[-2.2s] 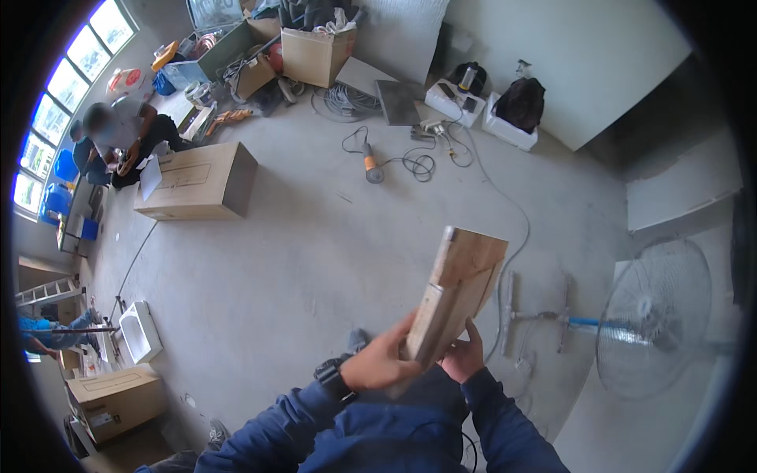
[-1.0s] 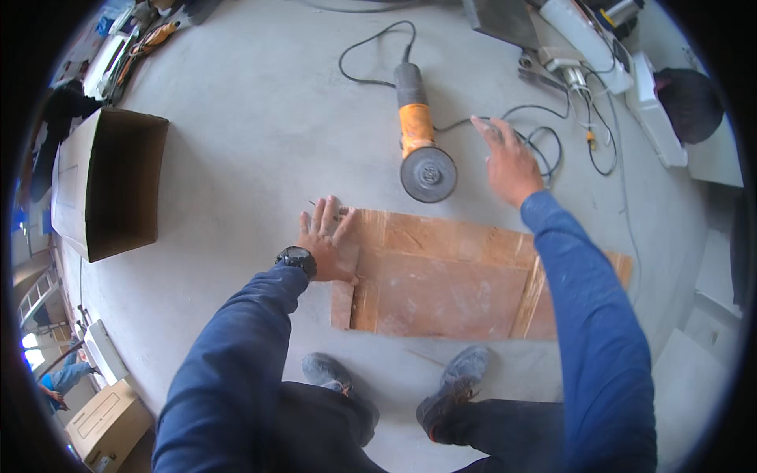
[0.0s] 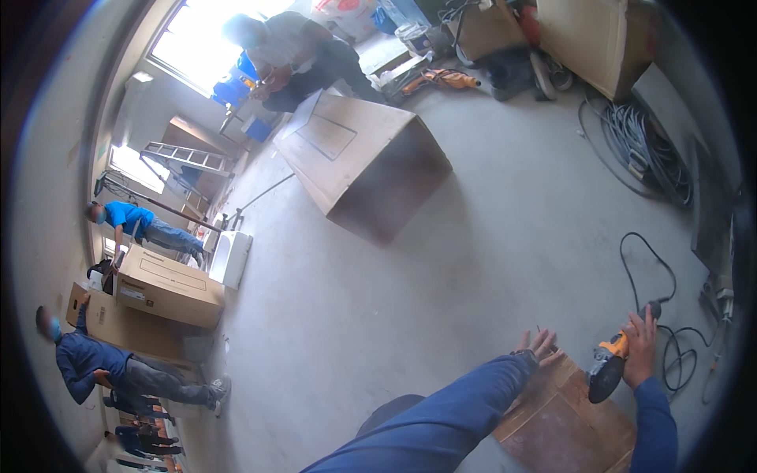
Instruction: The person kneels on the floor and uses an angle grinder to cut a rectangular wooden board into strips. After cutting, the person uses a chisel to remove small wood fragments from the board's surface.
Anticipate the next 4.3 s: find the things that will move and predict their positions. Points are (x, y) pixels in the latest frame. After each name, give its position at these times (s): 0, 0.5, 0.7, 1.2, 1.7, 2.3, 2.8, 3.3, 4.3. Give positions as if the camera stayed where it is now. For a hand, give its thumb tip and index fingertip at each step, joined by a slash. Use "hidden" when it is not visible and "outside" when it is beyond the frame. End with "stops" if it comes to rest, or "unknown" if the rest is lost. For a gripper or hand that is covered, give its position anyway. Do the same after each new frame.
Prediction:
orange and grey angle grinder: (619, 345) hidden hidden hidden (590, 413) (601, 399) (596, 395) (586, 397) (592, 384)
left hand: (541, 369)/(560, 354) (481, 408)/(523, 398) (496, 411)/(523, 404) (527, 386)/(564, 347) (536, 421)/(554, 398) (554, 438)/(579, 401) (541, 441)/(568, 407) (471, 316)/(458, 257) unknown

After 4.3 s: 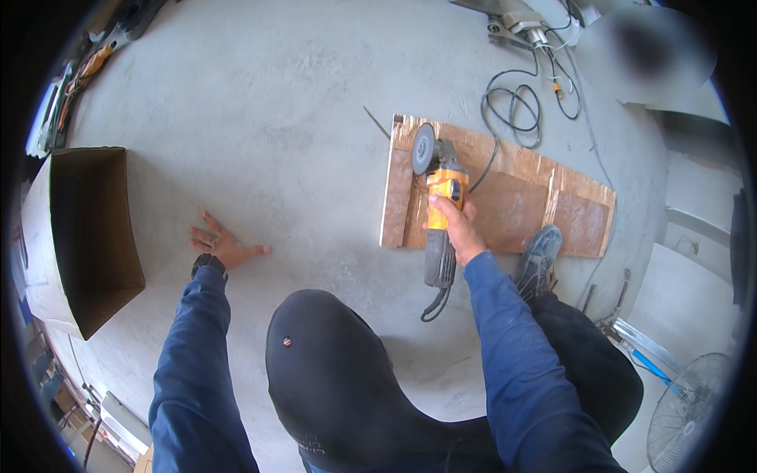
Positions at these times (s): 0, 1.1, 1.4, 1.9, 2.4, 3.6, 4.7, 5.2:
orange and grey angle grinder: (442, 205) (443, 204) (443, 203) (443, 202) (444, 203) (440, 205) (437, 217) (435, 221)
right hand: (433, 195)/(438, 187) (434, 194)/(442, 187) (433, 193)/(441, 188) (432, 193)/(441, 186) (433, 194)/(439, 189) (427, 200)/(437, 188) (424, 212)/(432, 201) (424, 218)/(431, 205)

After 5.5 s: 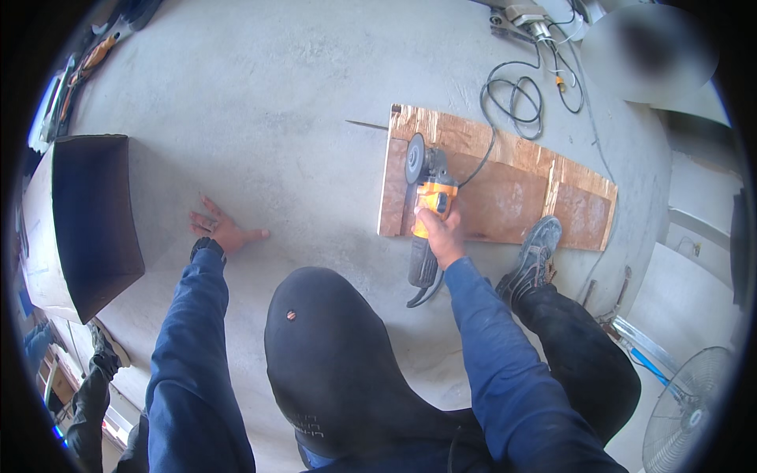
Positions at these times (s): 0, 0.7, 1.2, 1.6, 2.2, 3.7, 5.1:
orange and grey angle grinder: (431, 213) (429, 219) (427, 225) (426, 226) (425, 233) (424, 250) (418, 270)
right hand: (419, 208)/(427, 197) (416, 217)/(425, 204) (414, 223)/(426, 210) (413, 225)/(425, 211) (412, 232)/(423, 217) (410, 251)/(423, 234) (405, 272)/(419, 252)

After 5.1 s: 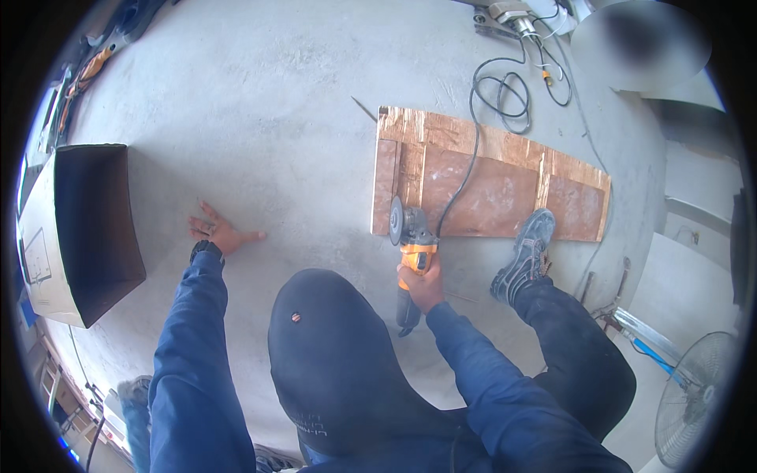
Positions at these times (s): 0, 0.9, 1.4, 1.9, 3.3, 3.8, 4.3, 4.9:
orange and grey angle grinder: (414, 265) (414, 267) (413, 269) (414, 268) (418, 236) (419, 222) (419, 218) (421, 207)
right hand: (401, 267)/(414, 247) (401, 269)/(414, 251) (400, 272)/(413, 255) (401, 271)/(413, 255) (404, 240)/(412, 224) (405, 226)/(413, 213) (406, 221)/(414, 208) (407, 208)/(415, 197)

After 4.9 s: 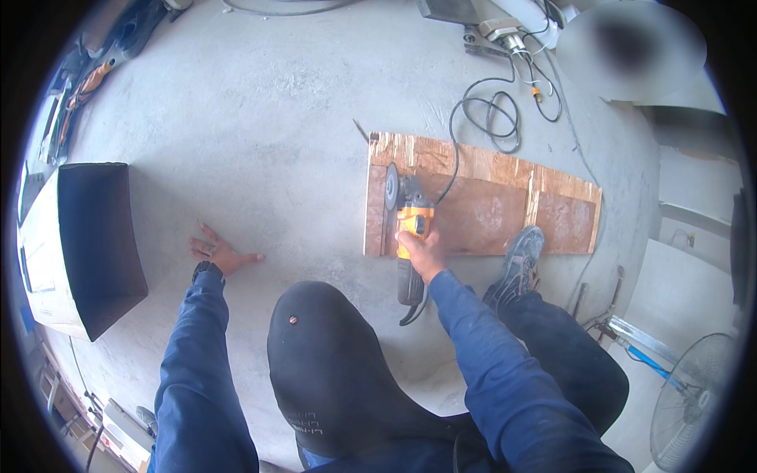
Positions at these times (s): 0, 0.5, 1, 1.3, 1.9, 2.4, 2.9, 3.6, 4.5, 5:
rectangular plywood board: (483, 201) (483, 201) (483, 201) (483, 201) (483, 201) (483, 201) (477, 200) (471, 203) (474, 202) (442, 204)
orange and grey angle grinder: (413, 232) (414, 225) (414, 214) (436, 204) (542, 204) (535, 207) (506, 212) stops
right hand: (399, 234)/(407, 222) (400, 226)/(409, 216) (400, 213)/(409, 203) (442, 186)/(430, 187) (541, 195)/(526, 194) (532, 202)/(520, 198) (505, 207)/(490, 204) (508, 211)/(491, 206) (507, 213)/(488, 210) (479, 193)/(462, 191)

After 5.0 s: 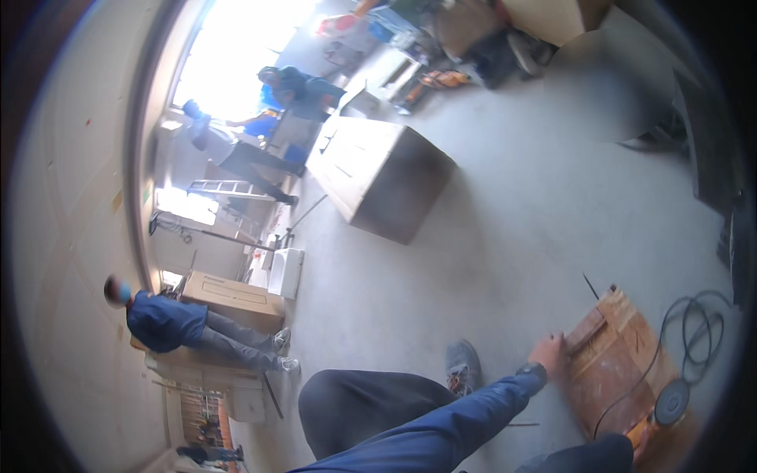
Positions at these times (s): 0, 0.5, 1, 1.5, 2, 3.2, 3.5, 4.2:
rectangular plywood board: (621, 378) (621, 369) (620, 369) (620, 367) (622, 378) (634, 401) stops
orange and grey angle grinder: (645, 433) (671, 399) (671, 396) (671, 396) (644, 427) (642, 421) (638, 447) (577, 387)
left hand: (564, 358)/(559, 338) (566, 355)/(562, 338) (565, 353)/(563, 342) (565, 353)/(562, 340) (564, 352)/(561, 345) (533, 317)/(545, 299) (483, 278)/(471, 233) (483, 289)/(464, 240)
right hand: (649, 394)/(643, 383) (648, 359)/(640, 349) (649, 356)/(640, 346) (645, 358)/(636, 349) (650, 390)/(643, 379) (637, 415)/(642, 416) (632, 434)/(647, 425) (601, 383)/(583, 374)

